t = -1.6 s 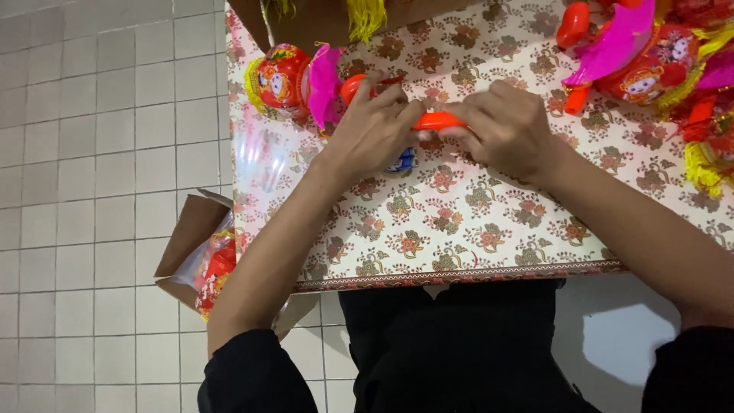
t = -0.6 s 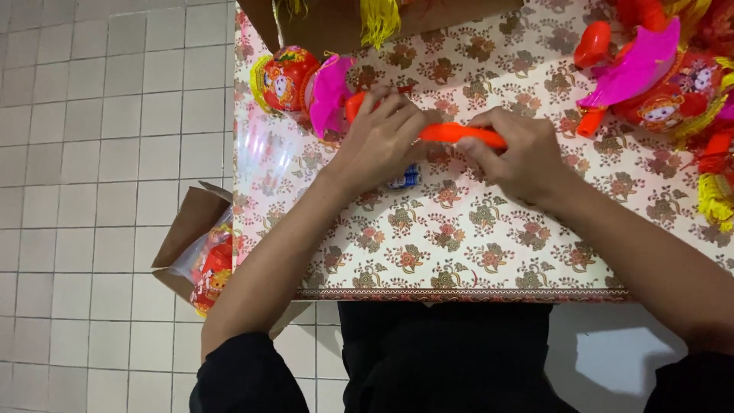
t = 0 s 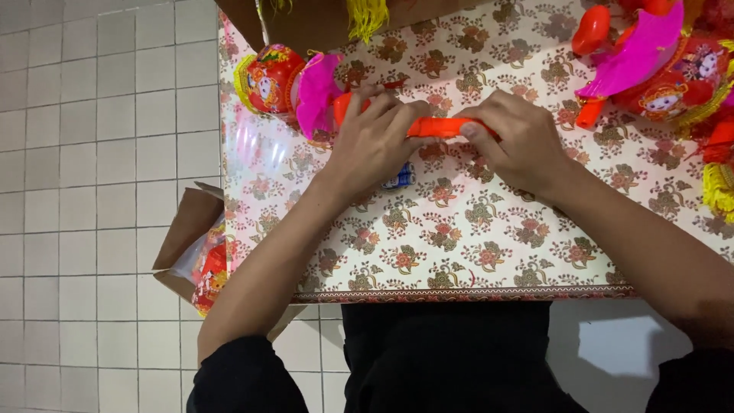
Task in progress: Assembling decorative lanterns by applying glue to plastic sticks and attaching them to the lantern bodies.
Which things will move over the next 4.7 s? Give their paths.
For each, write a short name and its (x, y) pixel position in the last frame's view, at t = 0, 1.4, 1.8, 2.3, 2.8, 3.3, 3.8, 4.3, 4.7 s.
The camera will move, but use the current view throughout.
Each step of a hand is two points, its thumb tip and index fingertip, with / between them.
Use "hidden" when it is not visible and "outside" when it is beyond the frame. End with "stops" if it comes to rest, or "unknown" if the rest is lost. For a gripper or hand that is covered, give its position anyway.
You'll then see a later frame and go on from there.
orange plastic handle tube: (461, 127) (475, 115) (457, 145) (368, 93) (411, 112) (434, 136) (411, 135) (431, 143) (453, 154)
blue AA battery: (403, 170) (403, 170) (403, 170) (403, 170) (434, 161) (469, 137) hidden hidden hidden
blue AA battery: (398, 180) (398, 180) (398, 180) (398, 180) (398, 180) (418, 172) (440, 163) (463, 153) (454, 154)
left hand: (433, 139)/(426, 107) (428, 126)/(412, 114) (454, 156)/(458, 120) (363, 101)/(380, 76) (415, 117)/(423, 96) (444, 143)/(448, 120) (404, 127)/(426, 121) (444, 146)/(446, 132) (447, 165)/(460, 133)
right hand: (463, 125)/(463, 115) (461, 130)/(471, 99) (452, 160)/(459, 132) (404, 192)/(393, 174) (447, 160)/(434, 154) (476, 138)/(467, 121) (410, 191)/(393, 185) (473, 164)/(469, 144) (443, 172)/(455, 124)

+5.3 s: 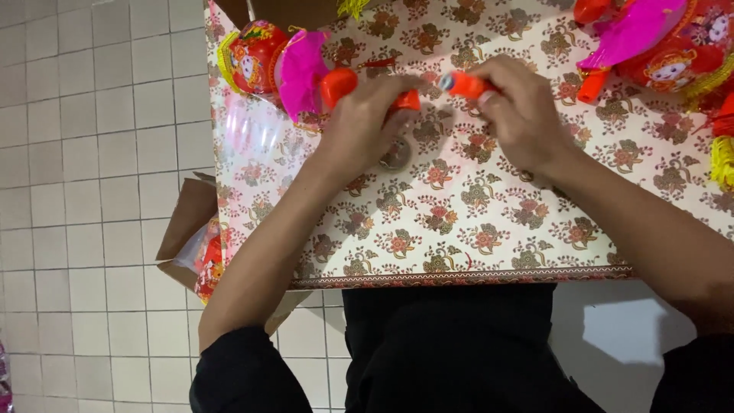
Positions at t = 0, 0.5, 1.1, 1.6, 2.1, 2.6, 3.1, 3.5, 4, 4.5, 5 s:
red lantern with pink roof and yellow tassels: (267, 63) (267, 63) (267, 63) (267, 63) (267, 63) (267, 63) (267, 63) (267, 63) (321, 63) (371, 61) (378, 65)
orange plastic handle tube: (477, 88) (465, 100) (472, 118) (467, 111) (465, 109) (460, 121) (474, 125) (472, 143) (504, 53) (523, 54) (520, 62)
orange tapered handle cap: (407, 101) (411, 106) (424, 117) (417, 110) (417, 110) (432, 124) (433, 119) (456, 74) (488, 13) (503, 16) (521, 20)
left hand: (408, 107)/(416, 87) (422, 117)/(423, 94) (426, 118)/(430, 113) (424, 116)/(424, 105) (424, 114)/(422, 108) (432, 131)/(430, 120) (418, 124)/(422, 130) (434, 129)/(435, 134) (308, 72)/(301, 22) (330, 49)/(340, 34) (330, 69)/(331, 53)
right hand: (482, 95)/(471, 99) (469, 109)/(453, 78) (452, 137)/(465, 102) (456, 118)/(453, 99) (455, 110)/(457, 99) (458, 123)/(452, 123) (449, 133)/(451, 120) (469, 121)/(450, 157) (481, 74)/(486, 52) (533, 42)/(498, 34) (532, 61)/(502, 81)

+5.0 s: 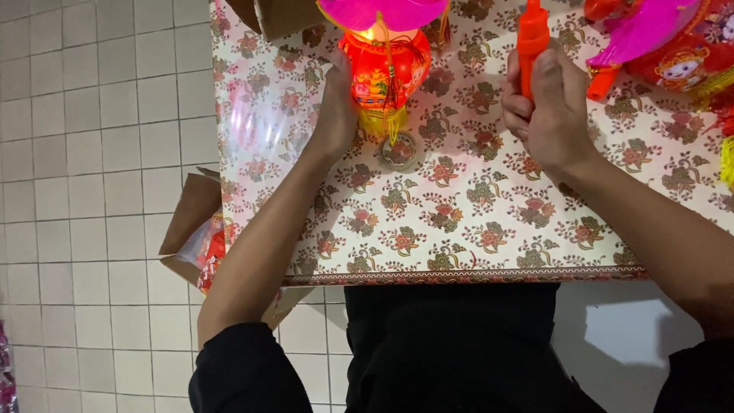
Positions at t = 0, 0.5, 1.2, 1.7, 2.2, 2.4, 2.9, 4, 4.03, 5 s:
red lantern with pink roof and yellow tassels: (385, 60) (357, 36) (331, 41) (321, 46) stops
orange plastic handle tube: (531, 57) (512, 54) (500, 75) (459, 119) (461, 125) (465, 120) (468, 119) (464, 122) stops
orange tapered handle cap: (533, 14) (494, 17) (465, 65) (440, 116) stops
left hand: (337, 63)/(338, 47) (366, 55)/outside (339, 35)/outside (436, 110)/(438, 100) (449, 122)/(440, 104) (460, 130)/(446, 102) (445, 121)/(441, 101) (446, 125)/(435, 109) (446, 127)/(437, 110) (447, 124)/(432, 116)
right hand: (543, 56)/(512, 77) (505, 63)/(500, 53) (499, 72)/(488, 76) (454, 123)/(453, 110) (446, 128)/(461, 104) (449, 133)/(449, 102) (455, 130)/(469, 103) (449, 129)/(463, 108) (452, 131)/(464, 108) (446, 139)/(453, 113)

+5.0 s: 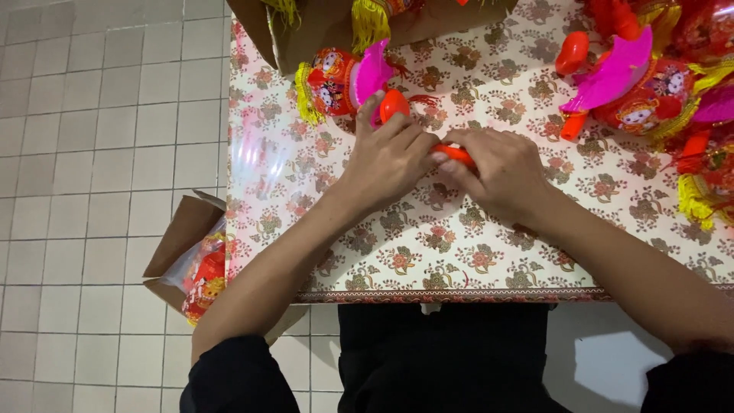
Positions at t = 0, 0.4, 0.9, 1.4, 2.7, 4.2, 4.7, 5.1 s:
orange plastic handle tube: (461, 155) (458, 152) (462, 154) (466, 145) (486, 141) (465, 135) (459, 150) (474, 135)
orange tapered handle cap: (436, 148) (423, 136) (441, 134) (441, 134) (441, 134) (439, 138) (429, 137) (428, 130)
blue AA battery: hidden (442, 148) (437, 151) (404, 178) stops
left hand: (445, 152)/(430, 145) (430, 143)/(426, 129) (436, 155)/(430, 147) (424, 158)/(434, 151) (433, 169)/(430, 160) (435, 146)/(437, 131) (425, 141)/(426, 138) (434, 138)/(431, 120)
right hand: (443, 165)/(449, 143) (447, 158)/(445, 139) (448, 158)/(450, 143) (453, 150)/(458, 137) (457, 160)/(449, 155) (470, 139)/(465, 122) (452, 151)/(436, 137) (465, 140)/(457, 115)

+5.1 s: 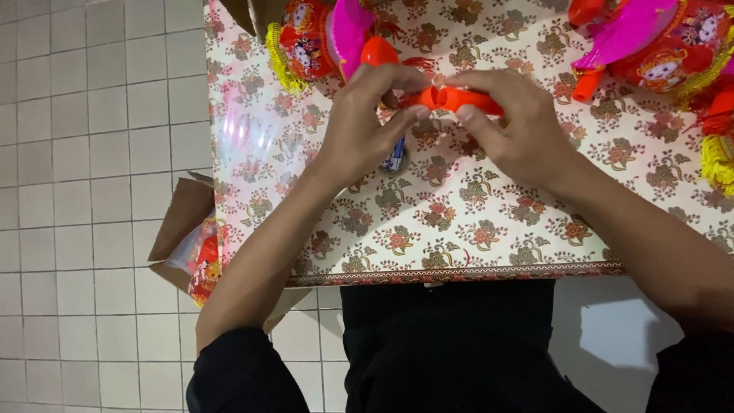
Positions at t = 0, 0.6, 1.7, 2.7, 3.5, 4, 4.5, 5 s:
red lantern with pink roof and yellow tassels: (315, 40) (315, 40) (315, 40) (315, 40) (340, 43) (367, 62) (420, 75) (402, 70)
orange plastic handle tube: (473, 102) (468, 111) (474, 124) (465, 141) (511, 94) (498, 69) (494, 64) (490, 57)
orange tapered handle cap: (421, 99) (435, 112) (439, 115) hidden (491, 30) (484, 19) (470, 10) (456, 0)
left hand: (428, 108)/(424, 88) (435, 115)/(439, 100) (440, 112)/(439, 100) (439, 129)/(445, 126) (361, 63)/outside (328, 30)/(350, 5) (409, 82)/(389, 43) (350, 56)/(380, 47)
right hand: (463, 109)/(453, 80) (464, 106)/(453, 101) (462, 122)/(457, 98) (465, 115)/(459, 140) (520, 48)/(503, 64) (477, 73)/(496, 35) (461, 102)/(478, 73) (459, 124)/(453, 126)

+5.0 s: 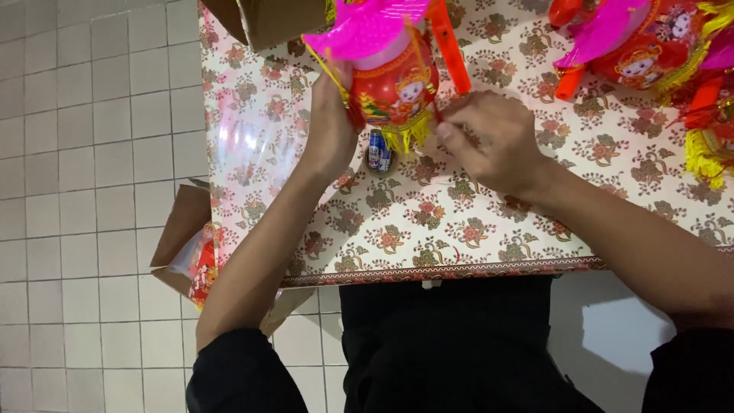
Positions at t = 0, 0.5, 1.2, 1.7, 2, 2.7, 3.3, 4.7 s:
red lantern with pink roof and yellow tassels: (388, 75) (401, 114) (401, 113) (391, 87) (428, 100) (434, 95) (398, 75) (394, 86)
left hand: (336, 62)/(367, 53) (332, 79)/(383, 76) (332, 81)/(380, 70) (338, 78)/(381, 58) (396, 109)/(396, 71) (437, 134)/(394, 71) (393, 103)/(364, 58) (366, 112)/(353, 72)
right hand: (444, 125)/(439, 127) (455, 126)/(452, 99) (470, 121)/(466, 119) (462, 121)/(465, 108) (472, 128)/(481, 117) (450, 151)/(464, 143) (429, 149)/(428, 153) (431, 145)/(435, 166)

